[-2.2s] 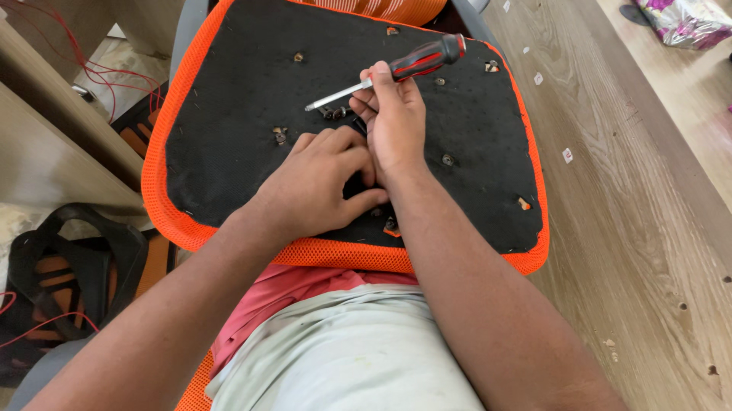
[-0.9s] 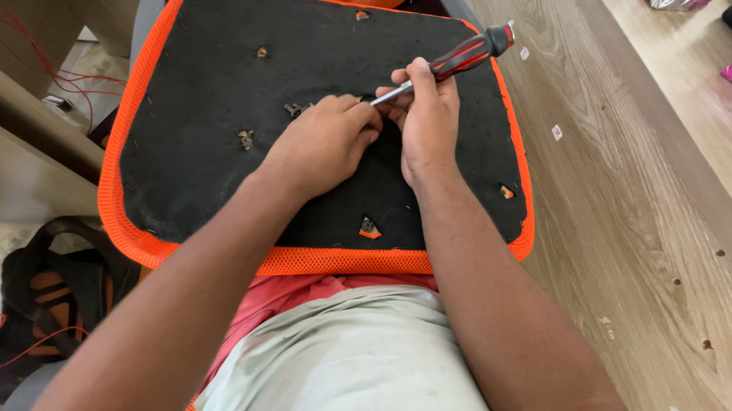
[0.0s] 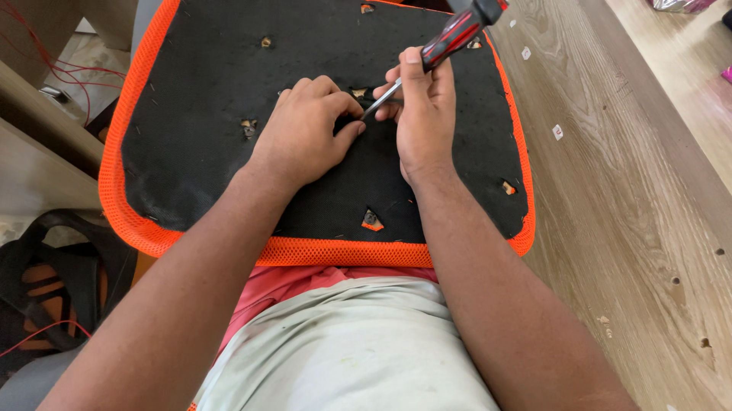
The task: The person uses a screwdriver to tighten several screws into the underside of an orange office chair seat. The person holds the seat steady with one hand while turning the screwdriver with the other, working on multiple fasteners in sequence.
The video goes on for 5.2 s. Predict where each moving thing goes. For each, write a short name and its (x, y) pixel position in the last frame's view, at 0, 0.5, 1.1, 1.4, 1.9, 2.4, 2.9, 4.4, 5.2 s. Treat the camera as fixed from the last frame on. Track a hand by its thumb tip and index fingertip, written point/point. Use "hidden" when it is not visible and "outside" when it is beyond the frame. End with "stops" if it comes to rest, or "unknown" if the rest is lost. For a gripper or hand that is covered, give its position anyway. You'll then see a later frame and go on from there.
red and black screwdriver: (426, 59) (455, 55) (485, 54) (475, 59) (481, 76) (481, 76) (451, 73) (441, 71) (452, 72)
dark metal screw: hidden hidden (310, 130) (330, 132) (421, 144) (421, 141) (416, 138) (398, 132) (398, 132)
left hand: (360, 128)/(355, 115) (353, 130)/(350, 116) (303, 134)/(305, 126) (324, 136)/(326, 125) (415, 148)/(412, 136) (408, 143)/(419, 133) (412, 144)/(408, 131) (385, 134)/(384, 128) (385, 134)/(381, 129)
right hand: (414, 53)/(403, 59) (440, 49)/(438, 31) (479, 45)/(461, 39) (476, 40)/(460, 42) (495, 54)/(475, 50) (481, 65)/(469, 45) (433, 86)/(442, 50) (424, 113)/(426, 106) (431, 109)/(427, 102)

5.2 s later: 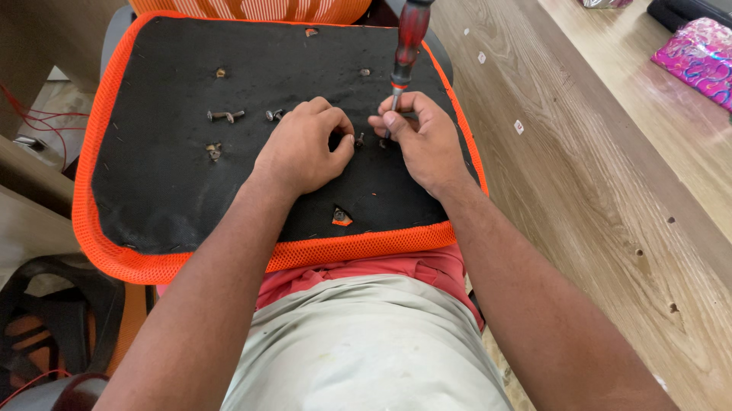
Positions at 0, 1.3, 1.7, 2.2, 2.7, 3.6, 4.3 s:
red and black screwdriver: (400, 78) (390, 82) (391, 81) (389, 80) (378, 82) (387, 74) (309, 107)
right hand: (386, 113)/(383, 108) (379, 116)/(377, 109) (387, 113)/(379, 112) (383, 112)/(379, 110) (380, 117)/(379, 114) (384, 110)/(373, 105) (371, 126)/(365, 118)

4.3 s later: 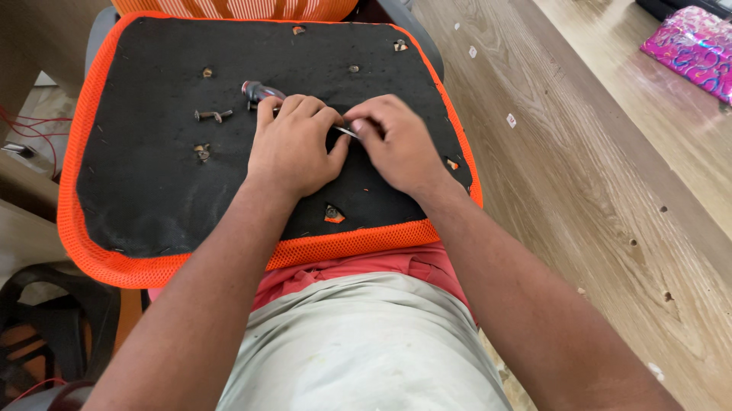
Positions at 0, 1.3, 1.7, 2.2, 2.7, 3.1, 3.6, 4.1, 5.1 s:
red and black screwdriver: (295, 106) (277, 108) stops
left hand: (343, 138)/(337, 125) (313, 123)/(305, 110) stops
right hand: (358, 124)/(352, 116) (358, 119)/(361, 109) (352, 133)/(353, 137) (378, 104)/(382, 131) (371, 131)/(387, 151) (368, 127)/(375, 150) (365, 126)/(376, 141) (333, 125)/(334, 129) (350, 112)/(354, 113)

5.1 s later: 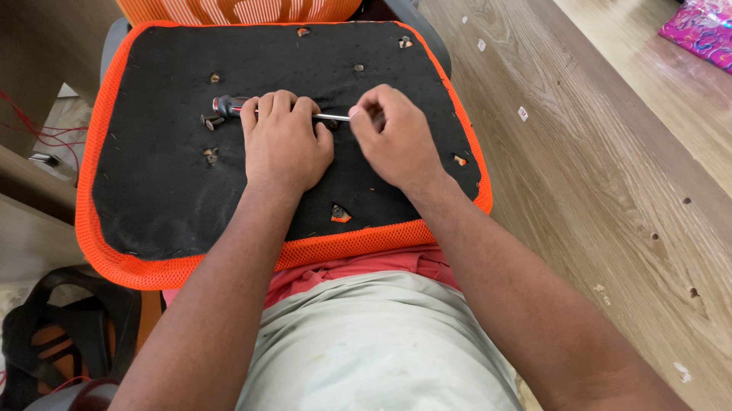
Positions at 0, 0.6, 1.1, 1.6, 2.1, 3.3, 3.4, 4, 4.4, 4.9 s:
right hand: (356, 111)/(360, 112) (349, 123)/(353, 123) (357, 113)/(358, 115) (356, 114)/(357, 116) (346, 125)/(349, 124) (354, 121)/(353, 122) (357, 114)/(356, 116) (363, 111)/(364, 110) (355, 116)/(358, 114) (341, 136)/(340, 132)

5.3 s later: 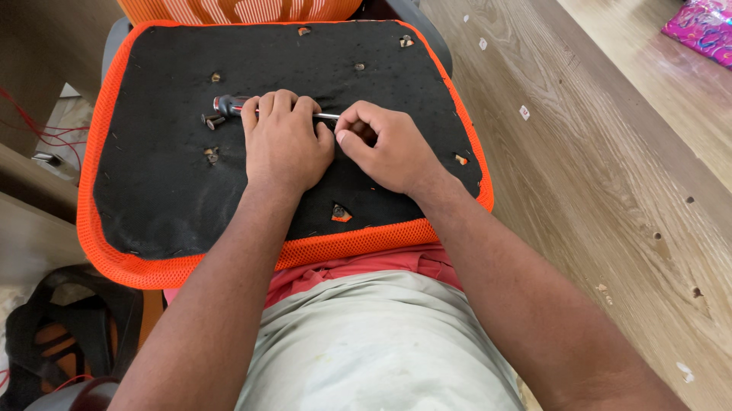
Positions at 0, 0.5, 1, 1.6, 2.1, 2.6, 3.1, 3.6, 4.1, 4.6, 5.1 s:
right hand: (343, 137)/(342, 134) (349, 125)/(349, 130) (356, 116)/(354, 120) (352, 125)/(353, 127) (344, 134)/(344, 137) (353, 125)/(352, 128) (364, 109)/(362, 112) (360, 111)/(359, 115) (350, 125)/(351, 128) stops

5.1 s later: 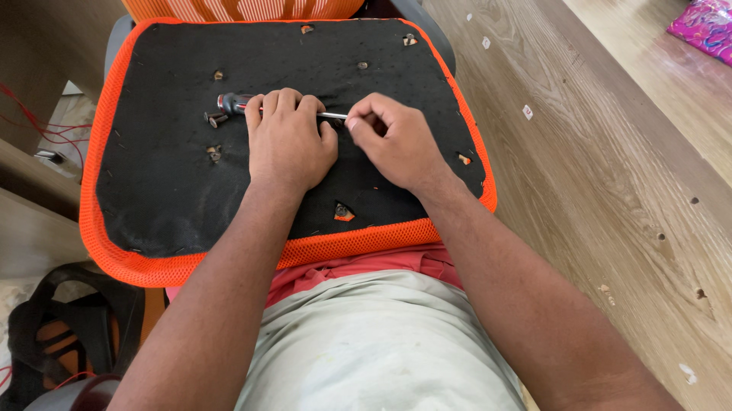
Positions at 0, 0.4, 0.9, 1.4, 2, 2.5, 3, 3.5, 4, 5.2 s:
left hand: (324, 125)/(316, 112) (325, 125)/(317, 111) (325, 125)/(318, 111) (324, 126)/(317, 112) (324, 125)/(317, 111) (324, 126)/(316, 113) (325, 125)/(317, 112) (324, 126)/(317, 112) (324, 127)/(318, 113) (296, 141)/(289, 105)
right hand: (353, 123)/(353, 126) (354, 126)/(353, 129) (348, 129)/(350, 131) (358, 122)/(357, 123) (346, 135)/(345, 132) (364, 114)/(361, 115) (350, 132)/(351, 129) (353, 126)/(353, 127) (359, 122)/(358, 122) (319, 130)/(328, 111)

